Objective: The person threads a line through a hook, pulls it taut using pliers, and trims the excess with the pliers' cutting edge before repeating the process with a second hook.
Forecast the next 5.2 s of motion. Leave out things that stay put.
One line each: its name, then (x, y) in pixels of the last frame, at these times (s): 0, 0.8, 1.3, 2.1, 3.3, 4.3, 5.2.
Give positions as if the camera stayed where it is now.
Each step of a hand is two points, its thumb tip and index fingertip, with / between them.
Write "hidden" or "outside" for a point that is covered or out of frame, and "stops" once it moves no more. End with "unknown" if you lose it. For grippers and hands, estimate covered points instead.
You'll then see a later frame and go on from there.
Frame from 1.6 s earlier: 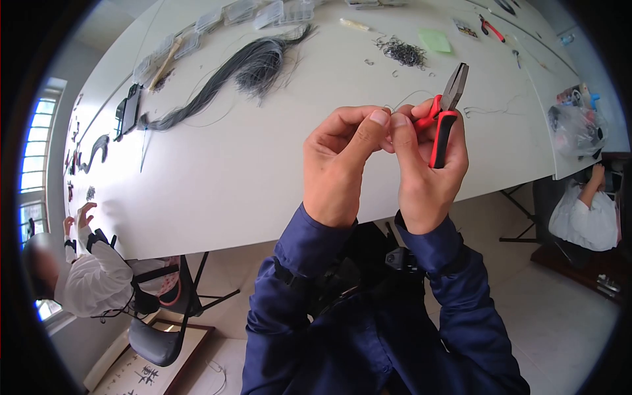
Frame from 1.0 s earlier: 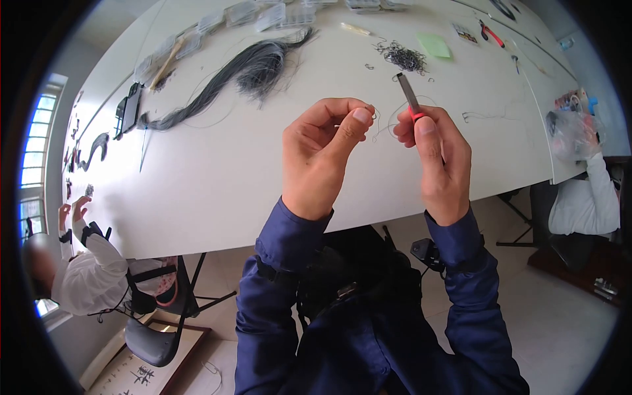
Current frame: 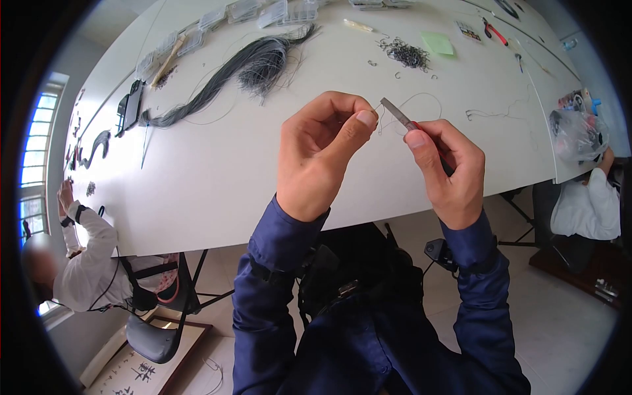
red and black pliers: (414, 129) (426, 103) (418, 104) (406, 119) (423, 121) (410, 149) (429, 112)
small metal fishing hook: (378, 108) (388, 110) (385, 122) (391, 149) (381, 127) (371, 117) (394, 140)
thin gray fishing line strand: (422, 93) (393, 115) (385, 115) (429, 97) (401, 109) (419, 97) (408, 105)
left hand: (371, 117)/(371, 117) (370, 120)/(378, 118) (374, 125)/(383, 127) (370, 152)/(385, 133) (373, 132)/(365, 129) (363, 122)/(357, 121) (380, 144)/(385, 124)
right hand: (410, 132)/(412, 138) (398, 125)/(398, 114) (399, 129)/(391, 122) (409, 143)/(383, 137) (401, 134)/(406, 125) (390, 155)/(408, 144) (415, 133)/(403, 127)

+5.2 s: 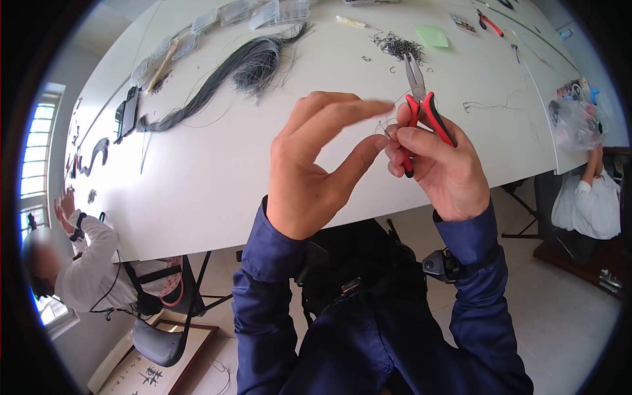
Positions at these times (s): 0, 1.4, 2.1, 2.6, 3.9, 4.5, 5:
red and black pliers: (422, 104) (435, 110) (427, 101) (423, 100) (392, 139) (391, 145) (408, 101)
small metal fishing hook: (388, 133) (387, 136) (382, 125) (380, 124) (344, 113) (346, 116) (371, 128)
thin gray fishing line strand: (400, 98) (405, 91) (401, 97) (398, 99) (409, 88) (410, 89) (380, 113)
left hand: (373, 139)/(377, 117) (365, 132)/(375, 134) (371, 133)/(377, 130) (370, 130)/(378, 130) (336, 118)/(329, 116) (338, 118)/(331, 118) (363, 132)/(359, 131)
right hand: (409, 125)/(396, 120) (397, 129)/(406, 113) (396, 125)/(398, 114) (395, 123)/(392, 116) (380, 147)/(387, 139) (372, 153)/(388, 145) (380, 127)/(380, 114)

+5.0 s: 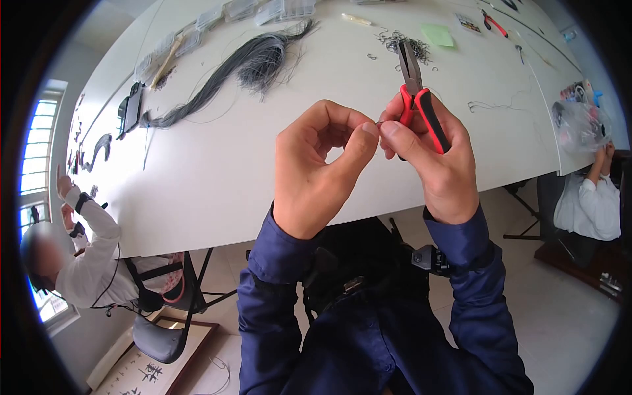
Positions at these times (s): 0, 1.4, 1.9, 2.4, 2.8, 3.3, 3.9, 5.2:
red and black pliers: (416, 99) (402, 146) (403, 147) (410, 136) (395, 130) (400, 135) stops
small metal fishing hook: (378, 125) (363, 116) (367, 120) (372, 118) (376, 116) (381, 114) (400, 123) (474, 106)
thin gray fishing line strand: (387, 111) (414, 101) (417, 101) (336, 114) (324, 99) (381, 88) (395, 97) (516, 107)
left hand: (370, 129)/(366, 128) (352, 122)/(348, 113) (354, 122)/(349, 118) (235, 99)/(240, 97) (166, 111)/(176, 105) (375, 117)/(381, 124) (390, 121)/(390, 126) (466, 114)/(463, 107)
right hand: (387, 125)/(388, 111) (406, 151)/(396, 155) (405, 152)/(402, 163) (407, 142)/(413, 132) (394, 138)/(400, 119) (394, 113)/(393, 115) (411, 122)/(405, 144) (543, 107)/(544, 112)

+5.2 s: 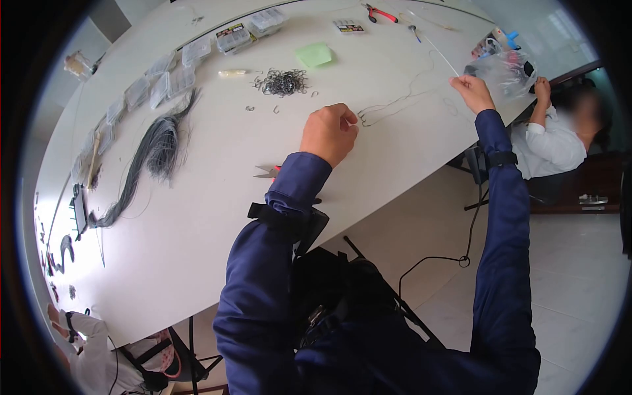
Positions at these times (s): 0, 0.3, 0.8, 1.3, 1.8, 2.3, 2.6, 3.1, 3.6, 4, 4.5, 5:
small metal fishing hook: (276, 109) (276, 109) (276, 109) (276, 109) (276, 109) (276, 109) (276, 109) (276, 109) (276, 109) (269, 115) (260, 124) (250, 133)
thin gray fishing line strand: (410, 95) (410, 91) (388, 101) (388, 101) (388, 101) (388, 101) (388, 101) (388, 101) hidden hidden hidden hidden
thin gray fishing line strand: hidden hidden hidden hidden (174, 142) (202, 92) (179, 127) (199, 188) (329, 215) (311, 242) (306, 244) (264, 235)
left hand: (354, 128)/(350, 122) (314, 134)/(312, 132) (161, 174)/(173, 175) (151, 196)/(144, 187) (119, 214)/(106, 206) (120, 215)/(106, 207) (115, 217)/(112, 201) (242, 221)/(264, 235) (299, 233)/(301, 224) (272, 111)/(265, 105) (267, 107)/(262, 110) (228, 140)/(239, 139)
right hand: (449, 78)/(453, 83) (444, 70)/(447, 69) (377, 58)/(377, 52) (186, 153)/(188, 141) (176, 141)/(183, 139) (228, 54)/(237, 53) (213, 102)/(224, 102) (316, 223)/(314, 207) (345, 131)/(333, 147) (340, 147)/(334, 164) (327, 140)/(320, 156) (238, 144)/(245, 147)

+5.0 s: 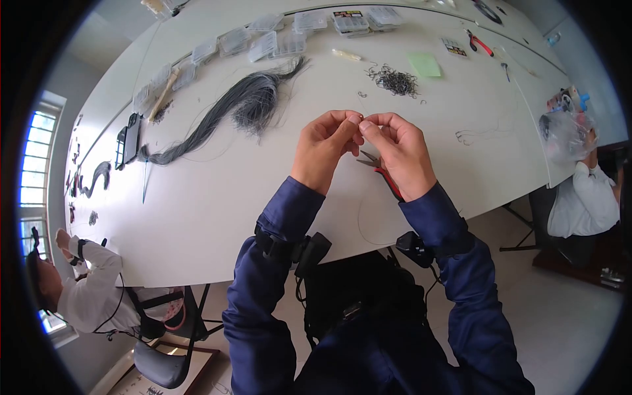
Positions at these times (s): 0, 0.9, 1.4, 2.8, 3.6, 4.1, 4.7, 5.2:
small metal fishing hook: (361, 118) (344, 115) (344, 107) (359, 117) (359, 114) (362, 118) (360, 126) (343, 107)
thin gray fishing line strand: (360, 219) (352, 209) (342, 195) (335, 207) (336, 207) (336, 208) (335, 207) (332, 201)
left hand: (356, 117)/(361, 120) (330, 109)/(339, 109) (334, 110)/(333, 101) (344, 116)/(351, 117) (345, 120)/(352, 125) (348, 121)/(354, 131) (349, 123)/(350, 129) (331, 111)/(338, 115)
right hand: (364, 124)/(364, 129) (347, 117)/(343, 126) (351, 113)/(351, 116) (359, 111)/(358, 115) (366, 111)/(361, 116) (362, 111)/(362, 115) (356, 115)/(357, 119) (329, 153)/(336, 144)

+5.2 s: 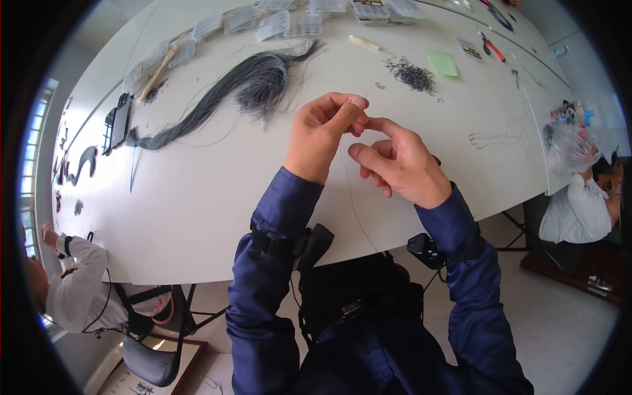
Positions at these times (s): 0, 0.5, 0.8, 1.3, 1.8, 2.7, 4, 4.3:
small metal fishing hook: (365, 98) (348, 85) (344, 90) (178, 169) (416, 260) (401, 207) (356, 127) (349, 127)
thin gray fishing line strand: (352, 199) (388, 120) (406, 119) (301, 172) (425, 238) (415, 233) (377, 193) (381, 194)
left hand: (358, 101)/(363, 106) (337, 92)/(348, 101) (335, 94)/(342, 104) (178, 177)/(186, 177) (409, 264)/(408, 255) (396, 211)/(390, 207) (351, 115)/(350, 123) (342, 115)/(341, 122)
right hand: (353, 148)/(356, 137) (454, 106)/(436, 94) (496, 102)/(482, 88) (438, 115)/(407, 94) (458, 232)/(452, 223) (429, 206)/(421, 204) (396, 88)/(390, 93) (384, 100)/(383, 104)

